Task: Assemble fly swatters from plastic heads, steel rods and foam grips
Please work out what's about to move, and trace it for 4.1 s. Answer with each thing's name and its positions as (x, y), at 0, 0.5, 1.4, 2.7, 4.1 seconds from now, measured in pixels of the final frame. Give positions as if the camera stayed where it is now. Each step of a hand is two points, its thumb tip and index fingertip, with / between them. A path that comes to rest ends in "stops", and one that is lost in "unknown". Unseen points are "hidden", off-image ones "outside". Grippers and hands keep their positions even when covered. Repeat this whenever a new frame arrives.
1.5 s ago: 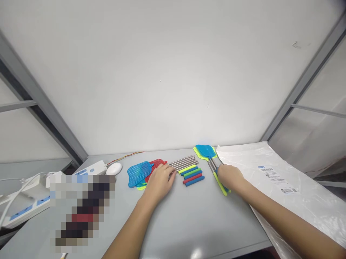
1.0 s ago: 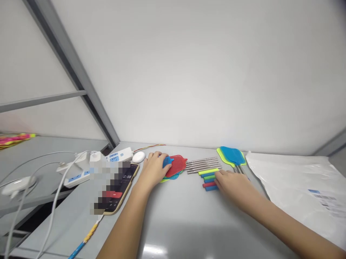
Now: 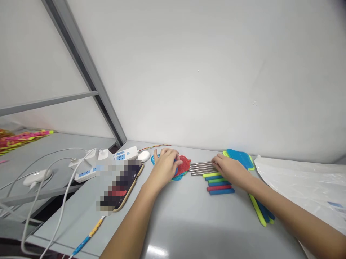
blue plastic swatter head: (167, 165) (188, 218) (187, 216) (197, 192) (188, 201)
steel rod: hidden hidden hidden (224, 190) (217, 195)
left hand: (180, 161)/(180, 164) (214, 213)/(209, 208) (211, 207)/(206, 203) (221, 193)/(218, 189) (220, 213)/(200, 196)
right hand: (215, 162)/(215, 166) (208, 160)/(207, 162) (208, 160)/(208, 161) (242, 197)/(238, 192) (237, 200)/(230, 193)

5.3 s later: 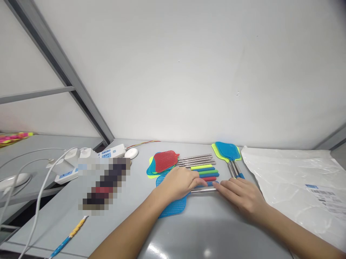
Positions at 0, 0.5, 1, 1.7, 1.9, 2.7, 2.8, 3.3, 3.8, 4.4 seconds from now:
blue plastic swatter head: (172, 198) (177, 204) stops
steel rod: (203, 189) (207, 189) (211, 187) (214, 185) (201, 178) (199, 172) (200, 165) (194, 172) (194, 173) (198, 170)
blue foam grip: (207, 185) (207, 185) (207, 185) (207, 185) (207, 185) (208, 194) (208, 199) (214, 197) (226, 192) (230, 182)
left hand: (203, 179)/(201, 188) (206, 185)/(197, 188) (210, 187)/(203, 188) (210, 189)/(204, 191) (197, 179)/(189, 184) (201, 173)/(189, 177) (206, 168)/(192, 171) (195, 176)/(184, 177) (195, 175)/(184, 177) (195, 177)/(187, 177)
right hand: (225, 193)/(214, 185) (220, 193)/(213, 186) (219, 188)/(215, 179) (220, 187)/(214, 181) (220, 185)/(216, 180) (213, 192)/(210, 186) (213, 192)/(210, 188) (219, 194)/(214, 191) (222, 189)/(222, 186) (223, 179)/(224, 175)

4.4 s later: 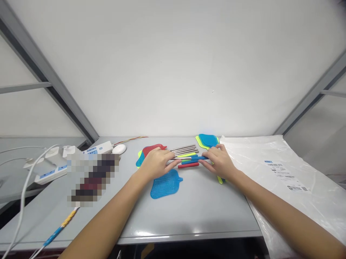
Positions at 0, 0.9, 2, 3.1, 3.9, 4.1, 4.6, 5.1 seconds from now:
steel rod: (181, 158) (184, 161) (183, 161) (185, 159) (180, 156) (180, 156) (181, 160) (173, 155)
blue foam grip: (202, 158) (205, 161) (205, 163) (204, 162) (198, 154) (198, 155) (197, 161) (192, 155)
left hand: (179, 163)/(172, 165) (180, 164)/(173, 166) (178, 163)/(173, 160) (178, 161)/(172, 164) (172, 156)/(169, 158) (173, 157)/(169, 160) (177, 160)/(173, 165) (169, 155)/(166, 158)

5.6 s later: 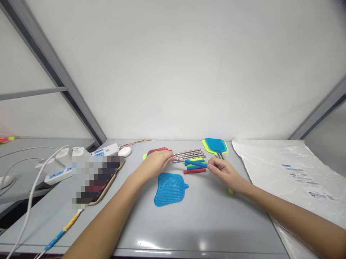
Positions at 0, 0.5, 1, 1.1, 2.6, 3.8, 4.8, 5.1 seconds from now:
steel rod: (178, 160) (178, 163) (182, 163) (182, 162) (180, 168) (195, 177) (194, 180) (195, 181)
blue foam grip: (197, 163) (197, 167) (201, 164) (199, 164) (197, 169) (200, 177) (200, 180) (201, 181)
left hand: (174, 158)/(172, 162) (175, 160)/(173, 167) (179, 163)/(175, 171) (180, 162)/(175, 170) (181, 168)/(179, 173) (190, 182)/(188, 186) (195, 179)/(188, 187) (195, 181)/(190, 188)
right hand: (208, 165)/(214, 172) (208, 169)/(214, 176) (211, 164)/(214, 171) (210, 165)/(212, 171) (207, 173)/(214, 178) (199, 181)/(207, 185) (203, 179)/(209, 183) (203, 181)/(210, 184)

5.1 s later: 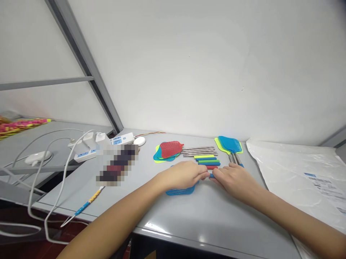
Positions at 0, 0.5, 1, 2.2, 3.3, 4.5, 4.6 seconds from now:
blue plastic swatter head: (181, 186) (181, 185) (179, 185) (179, 184) (172, 177) stops
steel rod: (207, 176) (207, 182) (211, 181) (208, 183) (200, 179) (202, 175) (202, 175)
blue foam grip: (213, 176) (222, 183) hidden hidden hidden hidden hidden
left hand: (207, 175)/(201, 181) (195, 184)/(196, 179) (193, 193)/(195, 179) (192, 194)/(196, 181) (190, 179)/(189, 176) (192, 177)/(189, 178) (193, 176)/(189, 178)
right hand: (214, 177)/(221, 181) (221, 184)/(228, 187) (227, 188)/(229, 190) (222, 187)/(224, 190) (213, 184)/(215, 185) (215, 180)/(215, 180) (215, 180)/(215, 180)

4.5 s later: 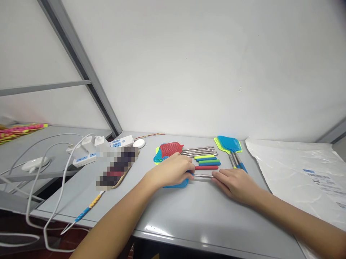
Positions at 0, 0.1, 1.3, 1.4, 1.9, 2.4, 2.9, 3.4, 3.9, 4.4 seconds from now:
blue plastic swatter head: (175, 178) (176, 178) (191, 142) (195, 137) (177, 135) (182, 139) (182, 137) (180, 136) (178, 135) (174, 133)
steel rod: (203, 176) (203, 175) (215, 159) (216, 155) (197, 159) (199, 163) (200, 162) (200, 160) (199, 158) (196, 154)
left hand: (193, 177)/(190, 179) (194, 177)/(190, 179) (178, 134)/(187, 140) (179, 138)/(191, 146) (185, 143)/(195, 147) (191, 146)/(200, 155) (191, 145)/(200, 155) (195, 147)/(201, 152) (193, 146)/(199, 152) (189, 143)/(195, 148)
right hand: (216, 180)/(216, 180) (216, 180)/(216, 180) (223, 166)/(221, 167) (223, 165)/(221, 166) (214, 180)/(213, 188) (212, 186)/(216, 197) (210, 182)/(214, 194) (212, 176)/(211, 186) (214, 174)/(214, 186) (213, 174)/(215, 183)

